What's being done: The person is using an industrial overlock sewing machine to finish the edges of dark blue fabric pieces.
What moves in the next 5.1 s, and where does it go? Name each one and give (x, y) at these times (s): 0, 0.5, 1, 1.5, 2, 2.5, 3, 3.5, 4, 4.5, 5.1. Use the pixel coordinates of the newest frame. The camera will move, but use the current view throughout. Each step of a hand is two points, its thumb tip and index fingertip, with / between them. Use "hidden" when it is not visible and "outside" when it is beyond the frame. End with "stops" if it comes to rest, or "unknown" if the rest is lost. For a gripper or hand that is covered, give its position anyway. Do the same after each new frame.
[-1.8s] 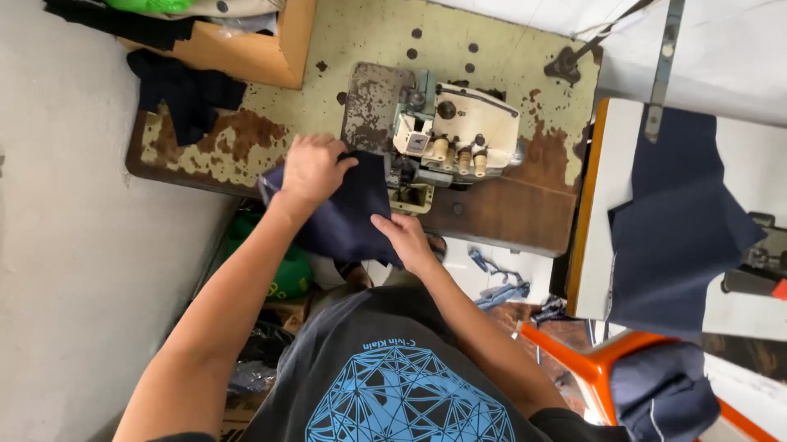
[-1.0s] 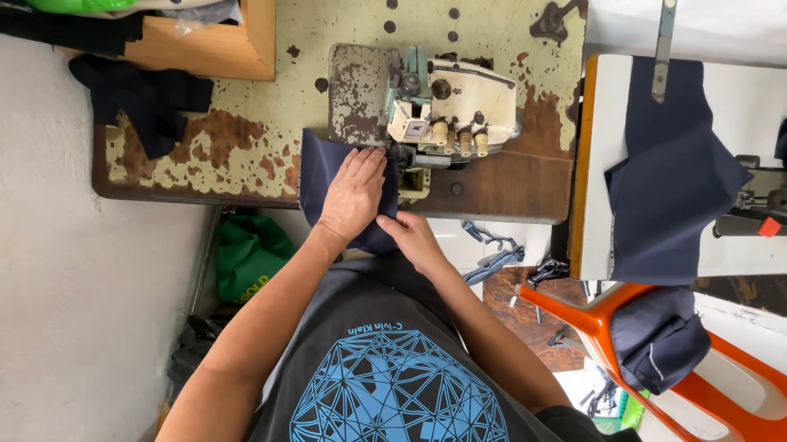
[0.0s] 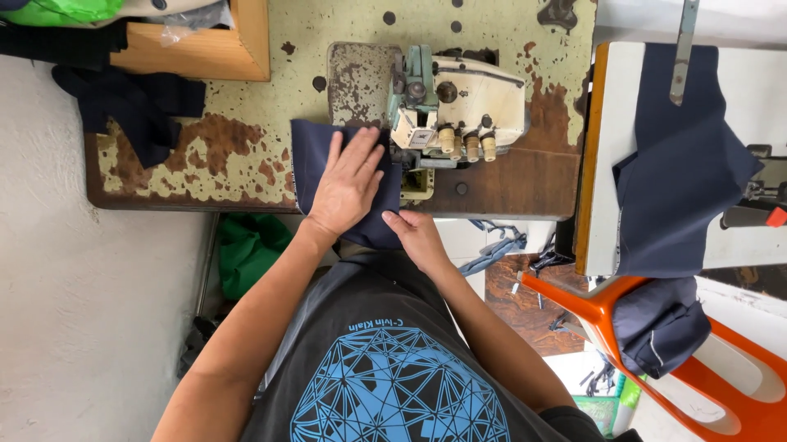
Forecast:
dark blue fabric piece: (344, 182) (352, 165) (357, 165) (357, 149) (352, 126) (347, 109) (348, 104) (318, 150) (306, 159) (321, 168) (325, 165)
left hand: (384, 170)/(384, 143) (309, 192)/(305, 195) (349, 197)/(344, 229) (364, 201)/(331, 201) (357, 169)/(335, 160) (355, 141)/(342, 125) (356, 126)/(341, 112) (294, 157)/(277, 163) (369, 173)/(370, 148) (394, 195)/(389, 167) (390, 199)/(392, 165)
right hand: (390, 217)/(389, 226) (393, 197)/(391, 205) (397, 194)/(395, 200) (391, 186)/(386, 203) (387, 174)/(381, 196) (391, 176)/(381, 192) (405, 190)/(394, 203) (345, 208)/(346, 207) (365, 219)/(368, 234) (389, 229)/(390, 243) (387, 232)/(390, 250)

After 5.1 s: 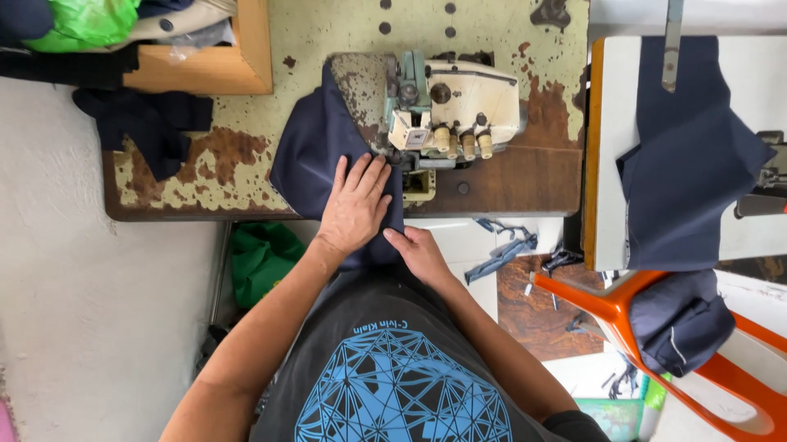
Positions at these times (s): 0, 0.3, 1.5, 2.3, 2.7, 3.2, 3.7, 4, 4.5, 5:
dark blue fabric piece: (326, 168) (325, 159) (344, 148) (338, 130) (346, 126) (338, 118) (333, 108) (336, 102) (343, 113) (344, 113)
left hand: (390, 198)/(389, 164) (385, 186)/(384, 153) (261, 151)/(267, 156) (247, 83)/(248, 102) (314, 130)/(312, 91) (383, 176)/(378, 140) (385, 143)/(376, 105) (384, 121)/(375, 85) (389, 219)/(389, 189) (386, 207)/(382, 177)
right hand: (390, 232)/(394, 249) (385, 226)/(389, 245) (393, 205)/(390, 219) (388, 197)/(411, 215) (388, 196)/(412, 213) (388, 208)/(389, 221) (391, 202)/(395, 217) (390, 199)/(412, 213) (392, 200)/(390, 209) (393, 199)/(392, 203)

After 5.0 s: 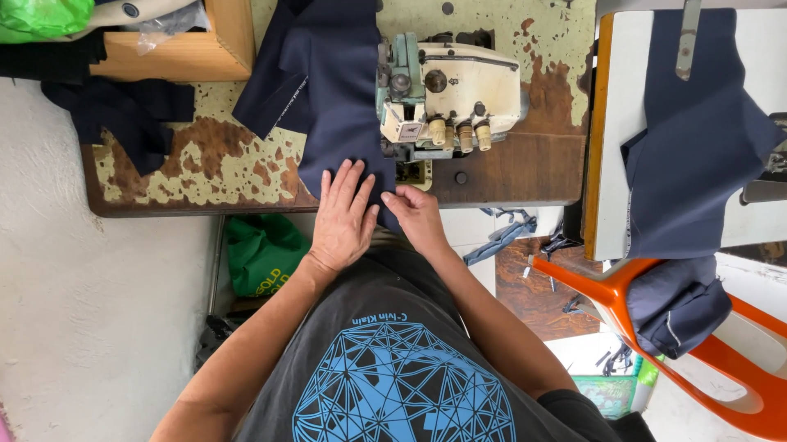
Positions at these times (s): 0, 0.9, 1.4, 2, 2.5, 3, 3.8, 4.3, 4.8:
dark blue fabric piece: (332, 104) (323, 90) (320, 79) (317, 65) (311, 94) (291, 104) (300, 122) stops
left hand: (378, 205)/(374, 174) (378, 149)/(370, 108) (377, 122)/(366, 78) (375, 92)/(366, 46) (330, 134)/(312, 131) (362, 158)/(365, 133) (390, 197)/(385, 166) (379, 196)/(382, 164) (379, 175)/(379, 142)
right hand: (387, 194)/(386, 197) (387, 188)/(386, 190) (390, 174)/(389, 189) (391, 156)/(398, 186) (346, 194)/(353, 187) (355, 203)/(353, 208) (383, 232)/(380, 241) (382, 230)/(379, 241) (384, 210)/(381, 222)

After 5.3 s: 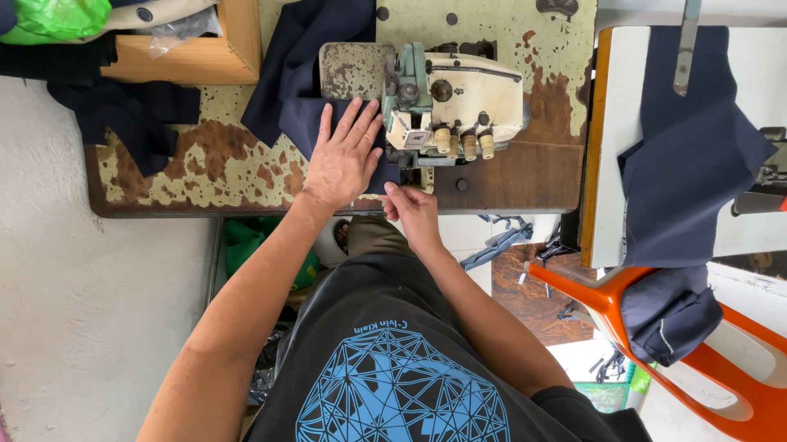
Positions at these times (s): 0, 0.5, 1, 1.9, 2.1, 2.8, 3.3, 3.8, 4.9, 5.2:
dark blue fabric piece: (310, 104) (306, 77) (318, 82) (351, 191) (355, 204) (375, 224) (374, 221) (369, 208) (352, 157) (352, 143)
left hand: (383, 148)/(383, 113) (378, 116)/(379, 82) (256, 121)/(250, 125) (365, 180)/(369, 161) (370, 183)/(374, 157) (398, 202)/(396, 173) (388, 202)/(392, 173) (375, 185)/(368, 152) (309, 154)/(313, 159) (318, 143)/(318, 146)
right hand: (386, 183)/(384, 205) (385, 163)/(382, 196) (356, 198)/(363, 190) (353, 225)/(356, 236) (372, 228)/(373, 237) (399, 245)/(399, 255) (398, 247)/(397, 259) (392, 235)/(391, 253) (385, 219)/(387, 242) (391, 213)/(388, 230)

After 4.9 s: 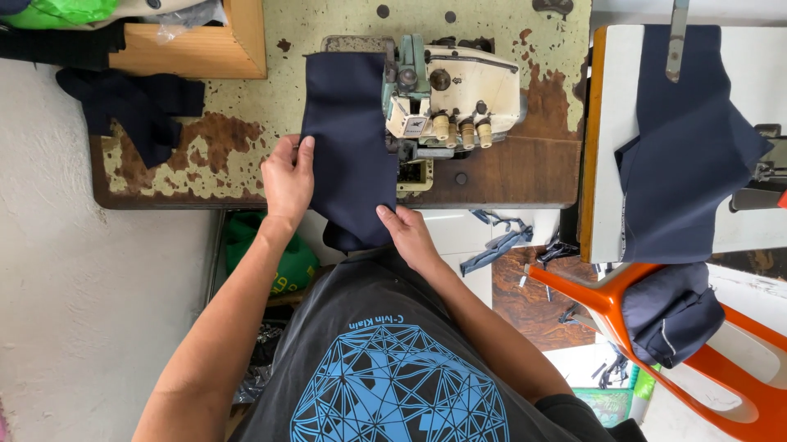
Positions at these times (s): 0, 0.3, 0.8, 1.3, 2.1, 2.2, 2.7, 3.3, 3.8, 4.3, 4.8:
dark blue fabric piece: (348, 145) (348, 130) (343, 134) (340, 134) (338, 122) (336, 119) (325, 123) (323, 124) (339, 113) stops
left hand: (305, 140)/(309, 146) (314, 126)/(315, 132) (317, 163)/(318, 180) (298, 116)/(301, 137) (290, 46)/(294, 26) (318, 110)/(280, 77) (257, 167)/(262, 174) (249, 130)/(251, 137) (376, 176)/(379, 151) (375, 163)/(376, 129) (378, 162)/(378, 128)
right hand: (381, 208)/(382, 230) (387, 202)/(384, 219) (383, 199)/(382, 217) (385, 194)/(385, 215) (385, 187)/(407, 208) (389, 192)/(382, 204) (388, 195)/(383, 211) (387, 192)/(385, 212) (385, 189)/(384, 211) (387, 191)/(381, 202) (396, 193)/(403, 171)

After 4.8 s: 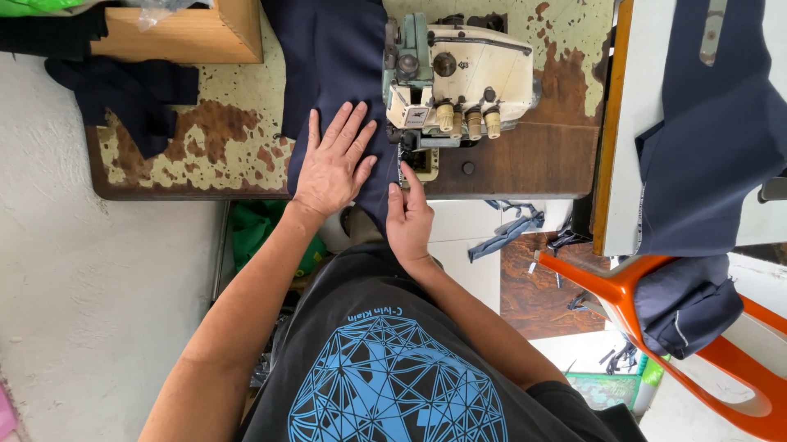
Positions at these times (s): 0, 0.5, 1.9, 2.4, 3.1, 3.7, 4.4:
dark blue fabric piece: (337, 98) (336, 94) (335, 47) (330, 40) (325, 32) (311, 50) (311, 50)
dark blue fabric piece: (707, 128) (707, 128) (707, 128) (707, 128) (681, 166) (696, 177) (370, 267)
left hand: (377, 157)/(377, 120) (379, 155)/(380, 120) (312, 149)/(313, 146) unknown
right hand: (397, 188)/(405, 165) (393, 187)/(391, 159) (335, 140)/(328, 106) (464, 247)/(465, 218) (636, 255)/(648, 258) (714, 297)/(731, 284) (401, 283)/(426, 275)

